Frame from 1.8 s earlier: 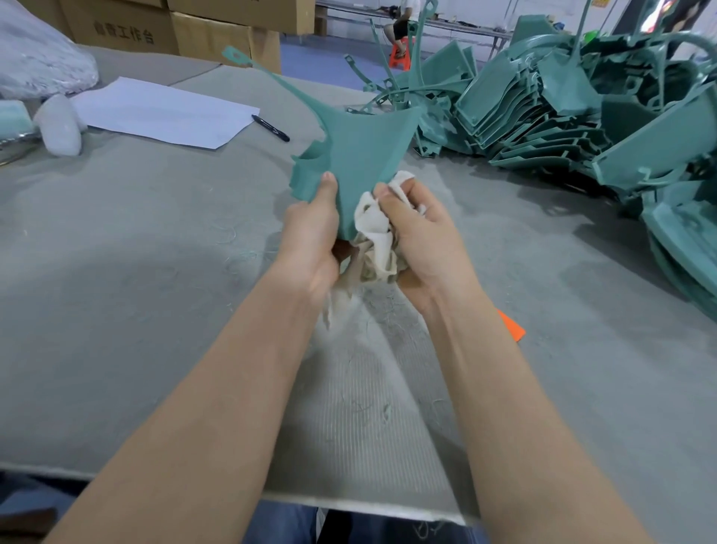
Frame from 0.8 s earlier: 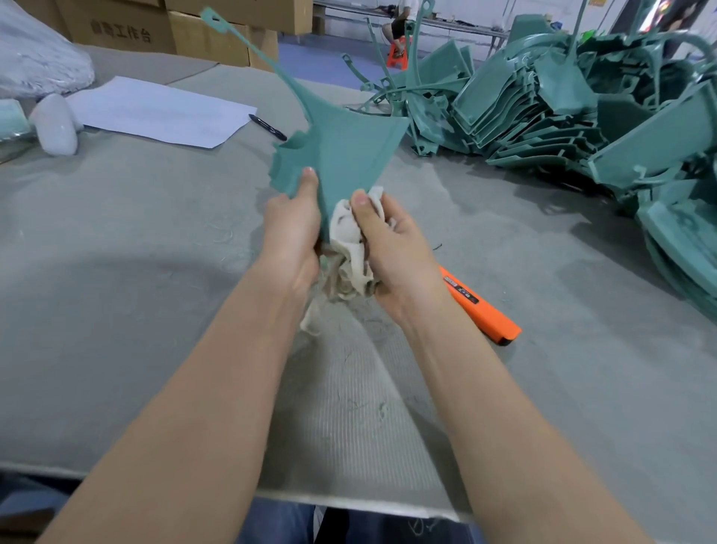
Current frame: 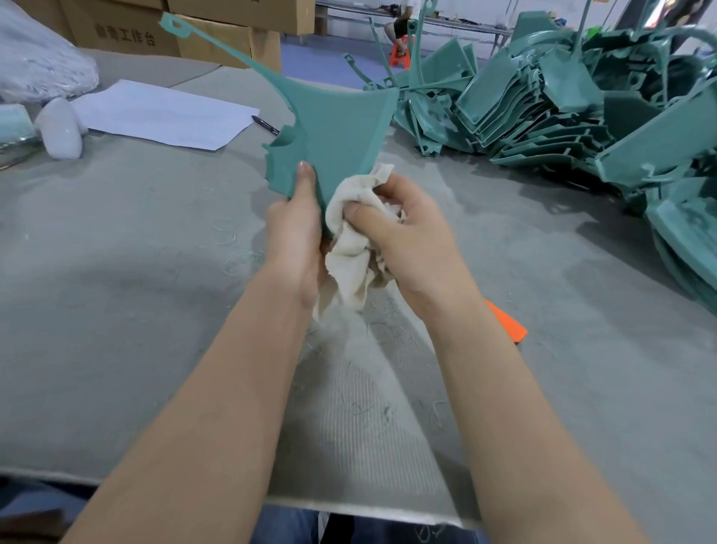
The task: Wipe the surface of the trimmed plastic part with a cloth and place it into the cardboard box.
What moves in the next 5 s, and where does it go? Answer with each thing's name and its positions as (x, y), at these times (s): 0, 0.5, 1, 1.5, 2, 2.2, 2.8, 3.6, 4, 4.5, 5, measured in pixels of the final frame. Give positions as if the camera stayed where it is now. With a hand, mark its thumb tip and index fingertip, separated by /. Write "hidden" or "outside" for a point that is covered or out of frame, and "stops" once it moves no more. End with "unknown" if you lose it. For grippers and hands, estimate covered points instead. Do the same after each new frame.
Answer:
teal plastic part with long curved arm: (333, 137) (344, 142) (345, 151) (346, 155) (351, 158) (378, 174) (353, 156) (364, 152) (365, 155) (370, 159) (370, 159)
off-white wiping cloth: (354, 238) (374, 236) (369, 248) (365, 251) (375, 249) (423, 222) (366, 246) (407, 236) (393, 246) stops
left hand: (309, 168)/(337, 186) (316, 165)/(333, 176) (317, 174)/(333, 180) (322, 180)/(340, 191) (325, 175)/(337, 187) (350, 183)/(357, 187) (329, 180)/(344, 187) (343, 181)/(354, 192) (337, 174)/(350, 181) (342, 181)/(360, 188) (344, 183)/(361, 189)
right hand: (348, 207)/(347, 197) (370, 200)/(376, 200) (366, 205)/(369, 200) (357, 214)/(353, 206) (365, 210)/(362, 206) (423, 185)/(418, 181) (367, 202)/(364, 207) (402, 196)/(393, 189) (386, 204)/(393, 222) stops

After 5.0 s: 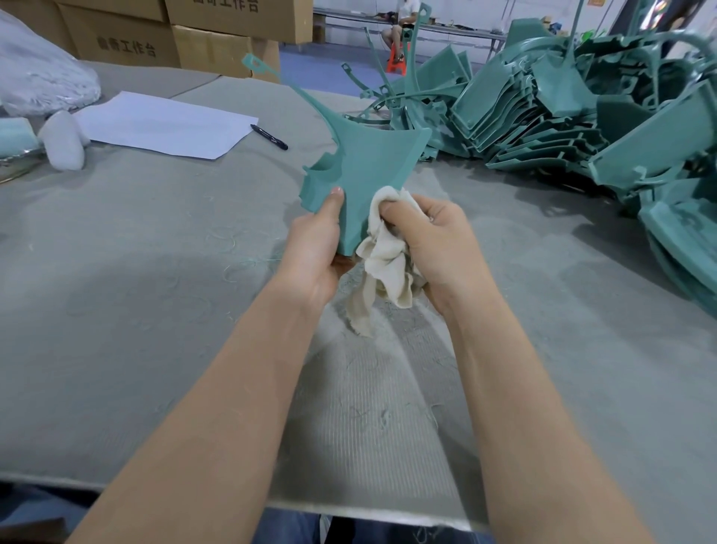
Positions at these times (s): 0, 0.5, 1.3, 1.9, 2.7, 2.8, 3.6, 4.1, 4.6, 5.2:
teal plastic part with long curved arm: (365, 166) (367, 167) (349, 157) (362, 151) (359, 158) (360, 155) (365, 159) (343, 152) (363, 153) (376, 164)
off-white wiping cloth: (385, 254) (387, 255) (398, 246) (383, 246) (370, 249) (372, 247) (377, 246) (402, 240) (381, 239) (394, 234)
left hand: (340, 190)/(357, 195) (342, 192)/(359, 197) (332, 189)/(338, 202) (334, 180)/(354, 188) (339, 192)/(362, 199) (341, 190)/(365, 197) (343, 190)/(368, 199) (326, 185)/(331, 198) (338, 186)/(357, 190) (351, 189)/(369, 193)
right hand: (381, 209)/(389, 231) (386, 211)/(392, 230) (395, 212)/(394, 231) (384, 196)/(377, 214) (367, 211)/(371, 213) (370, 206)/(375, 215) (382, 204)/(395, 218) (403, 204)/(400, 201) (391, 185)/(387, 215) (412, 175)/(398, 209)

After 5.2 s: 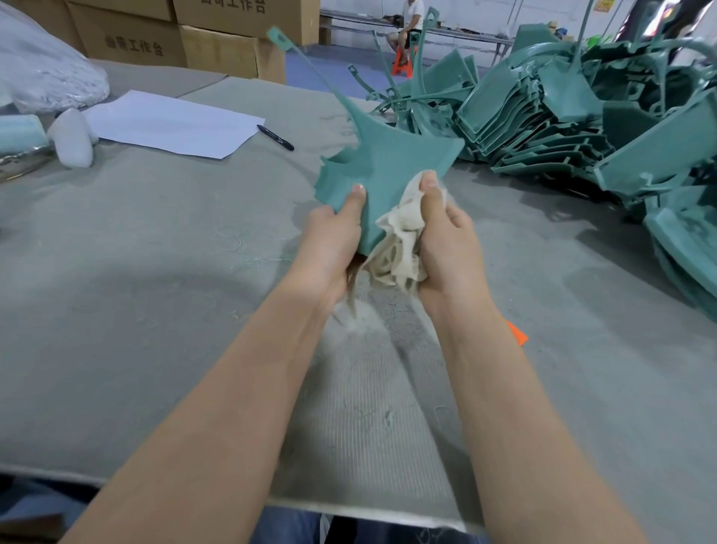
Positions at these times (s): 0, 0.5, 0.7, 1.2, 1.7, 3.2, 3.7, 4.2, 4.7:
teal plastic part with long curved arm: (383, 166) (388, 182) (361, 163) (379, 164) (394, 202) (356, 163) (398, 203) (341, 156) (388, 192)
off-white wiping cloth: (401, 236) (424, 231) (364, 251) (369, 250) (437, 235) (352, 252) (440, 234) (340, 265) (456, 247)
left hand: (358, 191)/(375, 195) (361, 190)/(374, 202) (333, 190)/(346, 198) (352, 191)/(374, 206) (368, 208)/(373, 225) (322, 191)/(340, 208) (372, 211)/(376, 227) (303, 178)/(321, 195) (297, 124)/(362, 163)
right hand: (420, 177)/(406, 211) (450, 180)/(421, 201) (382, 193)/(368, 230) (392, 186)/(390, 227) (464, 181)/(434, 202) (375, 198)/(362, 232) (469, 180)/(446, 207) (350, 214)/(355, 235) (475, 177)/(482, 228)

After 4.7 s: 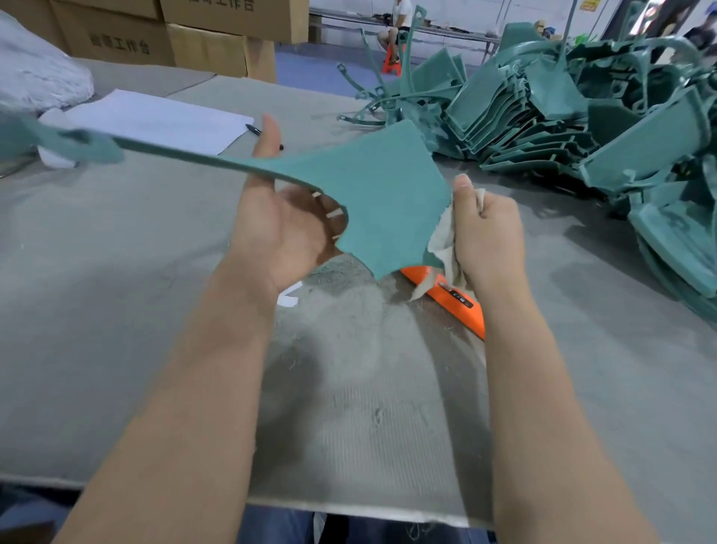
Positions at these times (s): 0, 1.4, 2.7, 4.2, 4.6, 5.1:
teal plastic part with long curved arm: (375, 191) (365, 180) (358, 193) (380, 206) (352, 178) (338, 169)
off-white wiping cloth: (444, 245) (406, 223) (449, 205) (456, 230) (407, 229) (406, 212)
left hand: (282, 123)/(349, 162) (355, 176)/(374, 178) (346, 183)/(350, 182) (327, 142)/(388, 171) (340, 175)/(332, 170) (325, 164)/(316, 159)
right hand: (461, 174)/(469, 226) (445, 181)/(407, 211) (442, 182)/(430, 187) (431, 198)/(427, 210) (387, 205)/(385, 218) (453, 170)/(388, 183)

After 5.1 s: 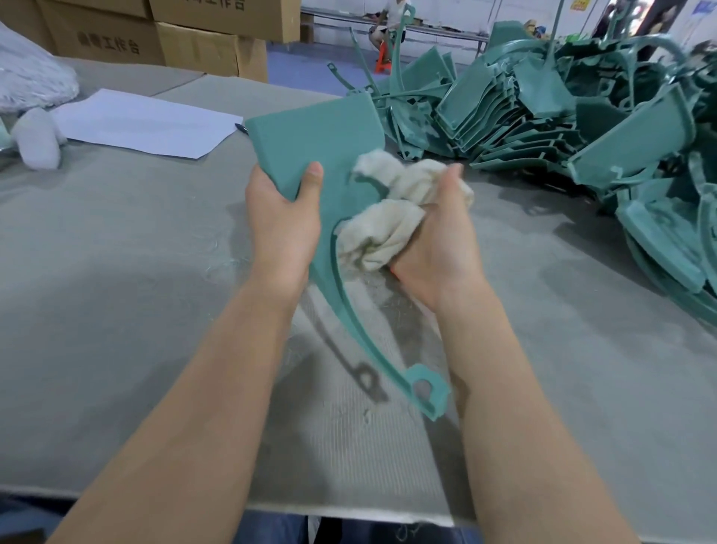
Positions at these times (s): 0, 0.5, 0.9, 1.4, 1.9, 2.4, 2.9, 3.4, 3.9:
teal plastic part with long curved arm: (325, 168) (352, 172) (316, 161) (360, 180) (357, 200) (347, 224) (352, 230) (304, 172) hidden
off-white wiping cloth: (394, 211) (431, 222) (375, 206) (438, 207) (486, 177) (387, 190) (409, 195) (433, 241) hidden
left hand: (312, 163)/(302, 158) (341, 164)/(330, 154) (309, 166)/(299, 163) (347, 166)/(339, 156) (341, 178)/(347, 173) (328, 161)/(344, 195) (347, 178)/(357, 210) (253, 166)/(280, 165) unknown
right hand: (441, 168)/(376, 182) (416, 186)/(402, 196) (358, 171)/(339, 193) (434, 175)/(410, 187) (458, 184)/(463, 162) (375, 200)/(387, 175) (413, 216)/(404, 190) (427, 180)/(437, 225) outside

